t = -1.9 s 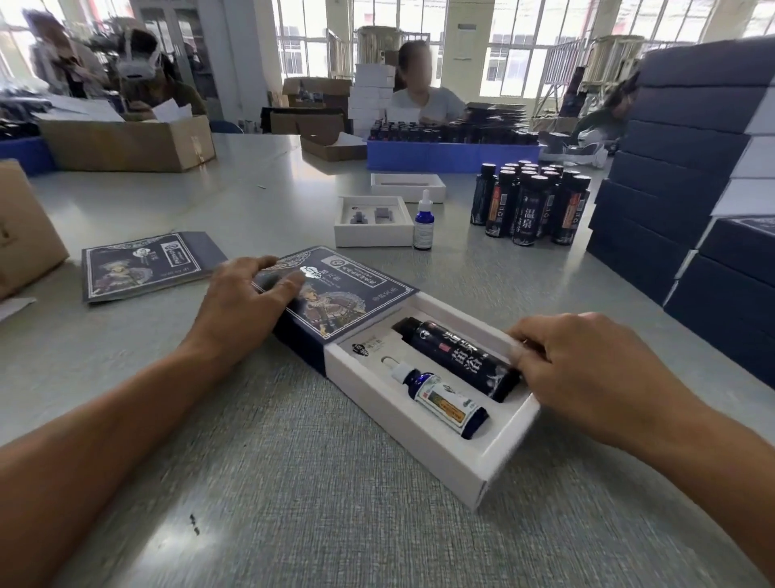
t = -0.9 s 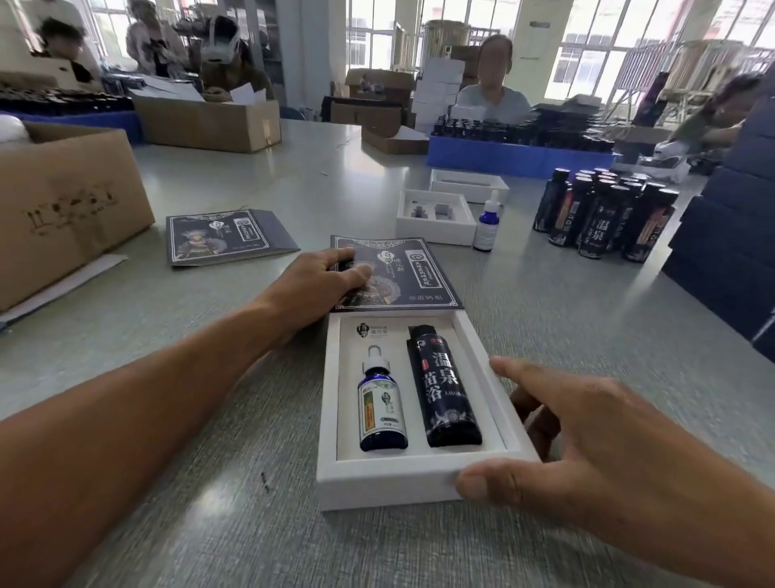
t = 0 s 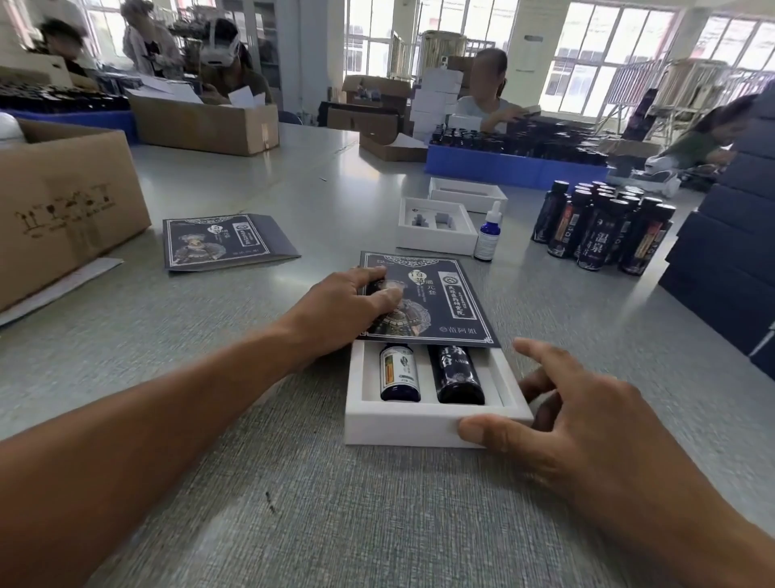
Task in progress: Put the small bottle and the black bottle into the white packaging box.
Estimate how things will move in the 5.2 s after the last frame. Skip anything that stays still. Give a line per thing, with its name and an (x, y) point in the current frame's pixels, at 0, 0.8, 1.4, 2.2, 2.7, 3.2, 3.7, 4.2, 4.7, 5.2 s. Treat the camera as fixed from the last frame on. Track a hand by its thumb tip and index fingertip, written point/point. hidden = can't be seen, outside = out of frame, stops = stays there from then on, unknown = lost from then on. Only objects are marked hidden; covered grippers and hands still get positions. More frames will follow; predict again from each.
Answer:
white foam packaging tray: (430, 390) (444, 402) (441, 396) (442, 387) (447, 381) (444, 379) (442, 374) (444, 375) (448, 378) (475, 400)
navy illustrated box sleeve: (424, 297) (438, 305) (435, 308) (437, 309) (439, 309) (439, 309) (439, 308) (438, 309) (440, 311) (456, 330)
left hand: (402, 288)/(391, 265) (400, 459)/(389, 310) (397, 426)/(376, 313) (402, 414)/(393, 296) (401, 402)/(409, 303) (387, 386)/(406, 317) (391, 377)/(404, 319) (390, 373)/(401, 326) (393, 372)/(402, 331) (412, 332)/(412, 308)
right hand: (470, 438)/(492, 322) (486, 462)/(500, 313) (501, 450)/(501, 318) (496, 425)/(502, 314) (510, 410)/(500, 330) (510, 399)/(500, 334) (506, 390)/(499, 339) (506, 388)/(503, 341) (511, 386)/(508, 338) (551, 393)/(533, 345)

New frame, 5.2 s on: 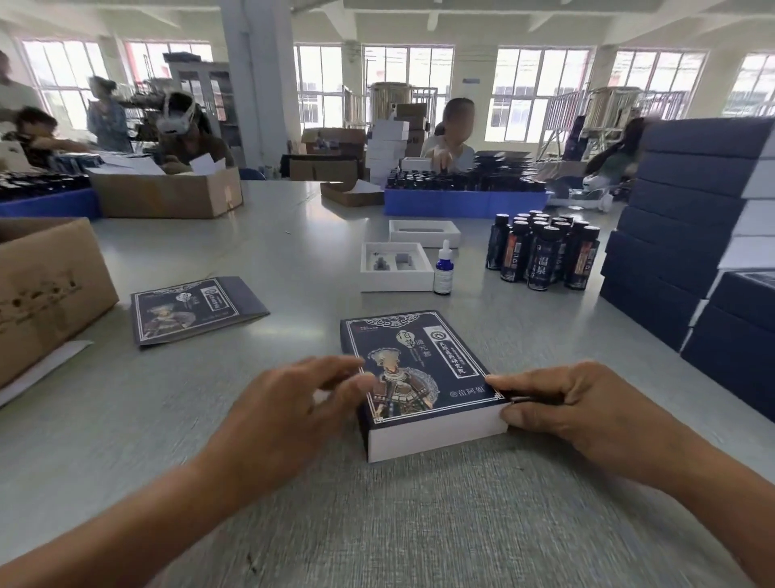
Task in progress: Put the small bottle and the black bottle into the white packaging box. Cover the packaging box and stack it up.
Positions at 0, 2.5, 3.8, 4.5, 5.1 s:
white foam packaging tray: (437, 432) outside hidden hidden hidden
navy illustrated box sleeve: (419, 366) outside (709, 304) stops
small blue dropper bottle: (443, 272) (443, 272) (443, 272) (443, 272) (474, 305)
left hand: (369, 378)/(371, 354) (379, 332)/(383, 342) (408, 293)/(397, 263) (401, 285)/(394, 264) (405, 294)/(397, 278)
right hand: (502, 415)/(480, 373) outside (469, 351)/(487, 361) (449, 290)/(473, 259) (451, 326)/(463, 313)

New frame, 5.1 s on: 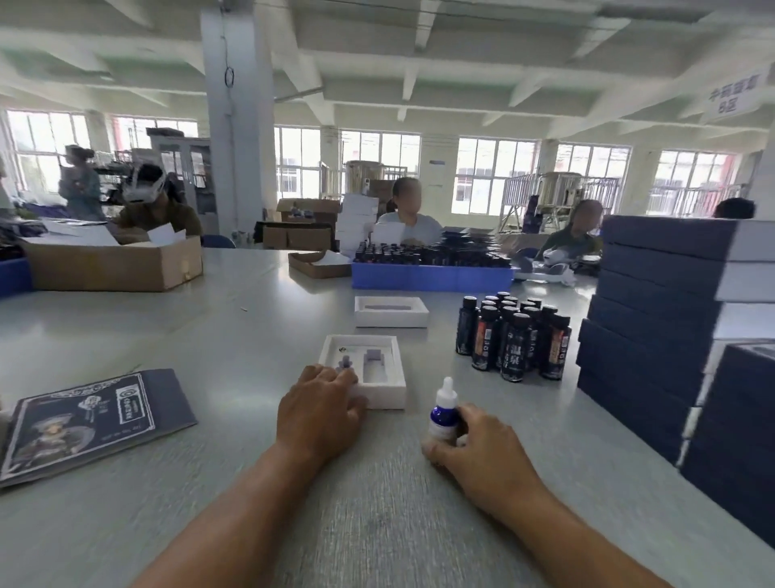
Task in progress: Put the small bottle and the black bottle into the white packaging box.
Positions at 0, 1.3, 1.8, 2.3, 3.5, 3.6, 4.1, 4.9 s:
white foam packaging tray: (362, 370) outside outside outside outside outside outside outside
small blue dropper bottle: (444, 416) (553, 581) (537, 528) outside outside outside outside outside
left hand: (365, 394)/(357, 372) outside/(384, 538) outside/(380, 534) outside/(388, 529) outside/(393, 540) outside/(391, 541) outside/(391, 541) outside/(394, 544)
right hand: (419, 442)/(433, 423) outside/(550, 562) outside/(537, 511) outside outside outside outside outside

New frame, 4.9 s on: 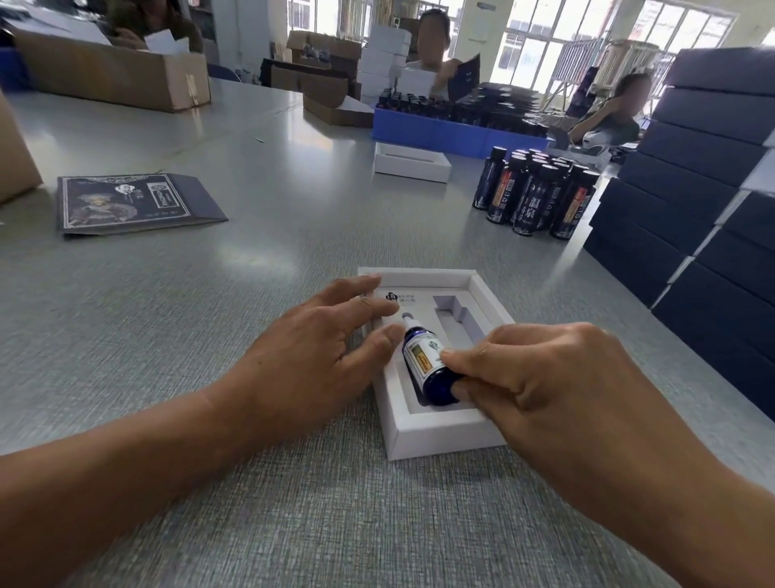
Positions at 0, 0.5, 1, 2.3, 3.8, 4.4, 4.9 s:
white foam packaging tray: (438, 354) (437, 355) (438, 354) (455, 301) hidden (443, 323) (442, 346)
black bottle: (533, 201) (533, 201) (533, 201) (533, 201) hidden (542, 227) (482, 308)
left hand: (403, 322)/(404, 299) (399, 323)/(403, 299) (400, 324)/(404, 299) (429, 301)/(443, 328) unknown
right hand: (447, 381)/(426, 370) (442, 397)/(431, 392) (490, 390)/(407, 350) (523, 230)/(544, 234) unknown

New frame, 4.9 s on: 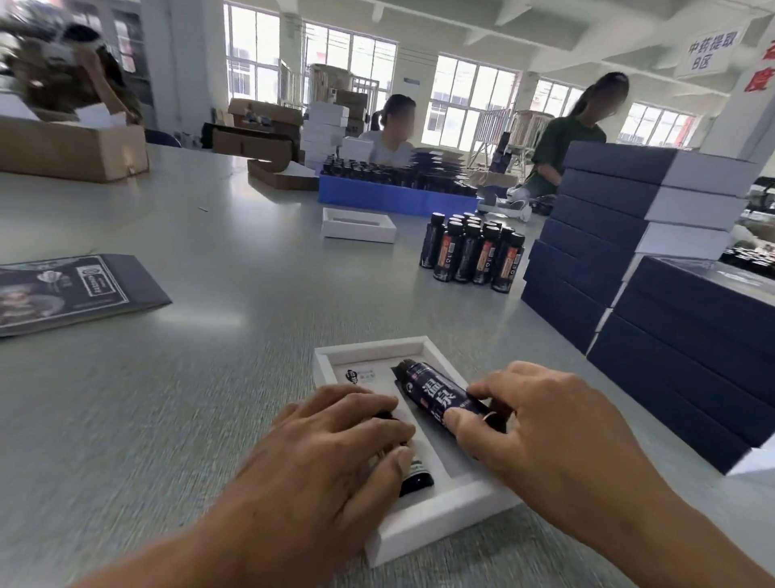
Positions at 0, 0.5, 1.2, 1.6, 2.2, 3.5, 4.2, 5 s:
white foam packaging tray: (409, 436) (406, 435) (402, 436) hidden hidden (470, 436) (474, 433) (470, 428)
black bottle: (443, 396) (433, 411) (429, 421) (457, 416) (501, 408) stops
navy illustrated box sleeve: (67, 291) (67, 291) (67, 291) (67, 291) hidden (326, 325) (303, 339) (304, 353)
right hand: (453, 408)/(461, 398) (438, 422)/(438, 383) (433, 456)/(434, 431) unknown

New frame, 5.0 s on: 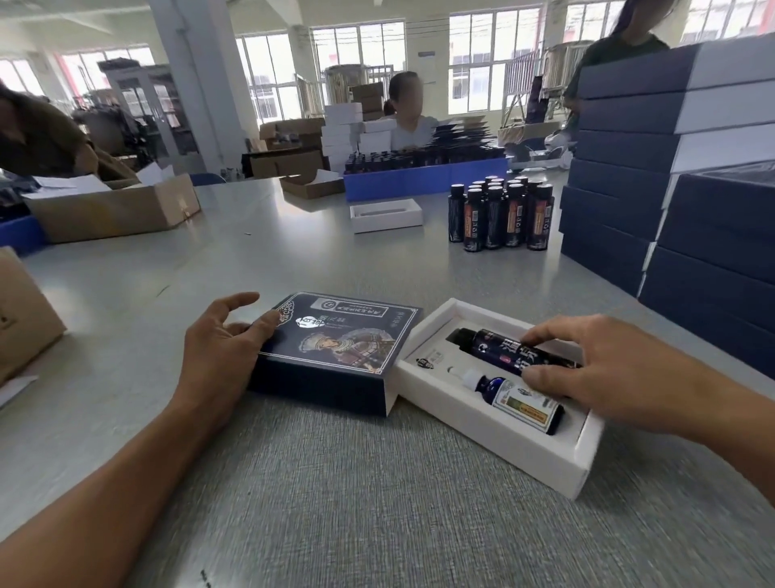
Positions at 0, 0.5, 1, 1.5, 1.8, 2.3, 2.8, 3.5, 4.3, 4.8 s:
white foam packaging tray: (499, 388) (500, 410) (468, 412) (384, 452) (364, 447) (367, 442) (370, 439) (376, 431) (372, 408) (380, 419)
navy illustrated box sleeve: (337, 342) (342, 345) (356, 336) (347, 327) (348, 326) (346, 329) (336, 338) (345, 341) (352, 338) (359, 351)
left hand: (277, 308)/(260, 289) (283, 313)/(280, 307) (291, 314)/(284, 307) (314, 329)/(320, 330) (313, 322)/(315, 304) (315, 339)/(300, 315) (318, 468)/(310, 346) (337, 496)/(309, 352) (327, 452)/(308, 354) (332, 469)/(315, 366)
right hand: (516, 374)/(508, 343) (512, 393)/(497, 363) (480, 393)/(479, 353) (454, 581)/(402, 370) (410, 566)/(388, 361) unknown

